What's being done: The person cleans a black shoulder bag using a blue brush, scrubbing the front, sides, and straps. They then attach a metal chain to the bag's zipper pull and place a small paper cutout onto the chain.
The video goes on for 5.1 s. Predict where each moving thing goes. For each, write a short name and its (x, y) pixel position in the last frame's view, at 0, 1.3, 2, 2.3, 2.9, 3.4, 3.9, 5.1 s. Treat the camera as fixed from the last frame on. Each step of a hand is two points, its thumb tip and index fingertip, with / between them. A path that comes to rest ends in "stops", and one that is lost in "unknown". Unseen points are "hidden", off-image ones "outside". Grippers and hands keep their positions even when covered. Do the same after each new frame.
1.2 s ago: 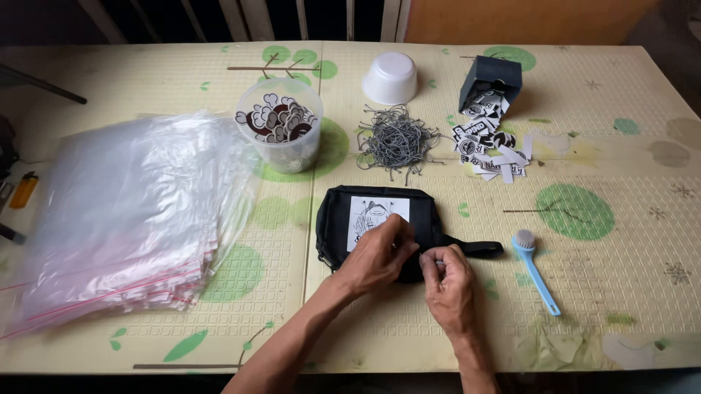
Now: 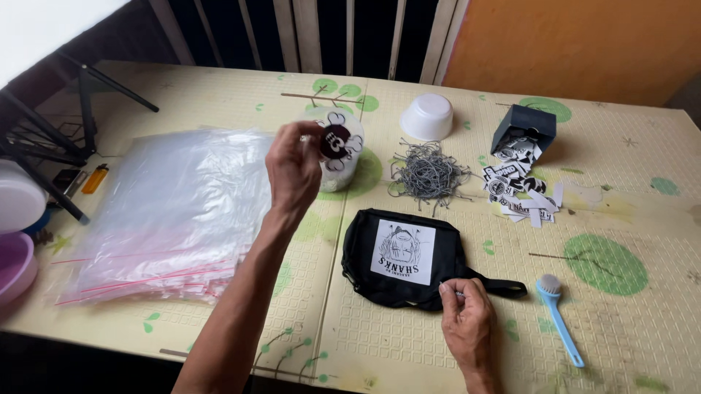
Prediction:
dark brown and white paper cutout tag: (337, 141) (444, 279) (444, 289) (442, 290) (444, 290) (446, 290) (444, 280) (448, 278)
left hand: (314, 137)/(321, 133) (438, 287)/(433, 285) (447, 282)/(445, 265) (450, 278)/(449, 261) (450, 287)/(452, 284) (446, 305)/(452, 284) (438, 309)/(454, 287) (450, 294)/(451, 288)
right hand: (446, 287)/(444, 292) (452, 282)/(452, 287) (454, 284)/(453, 290) (455, 285)/(452, 290) (449, 288)/(450, 286) (456, 288)/(451, 288) (457, 289)/(453, 292) (463, 305)/(462, 296)

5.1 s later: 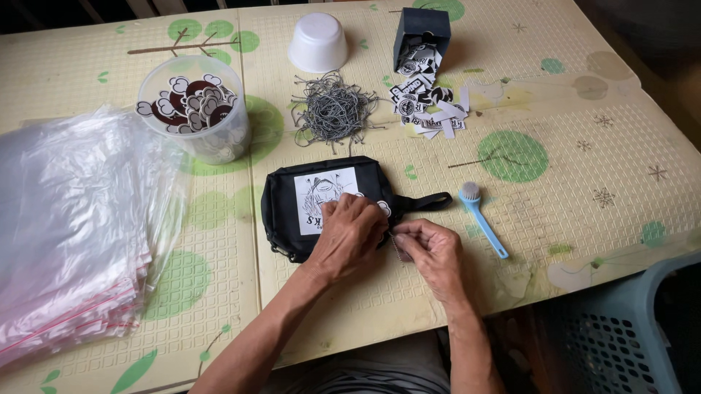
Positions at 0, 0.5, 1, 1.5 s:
thin gray metal chain: (395, 240) (401, 248) (397, 218) (392, 220)
right hand: (397, 238)/(395, 230) (402, 244)/(393, 233) (398, 220)/(396, 224) (393, 223)/(393, 228)

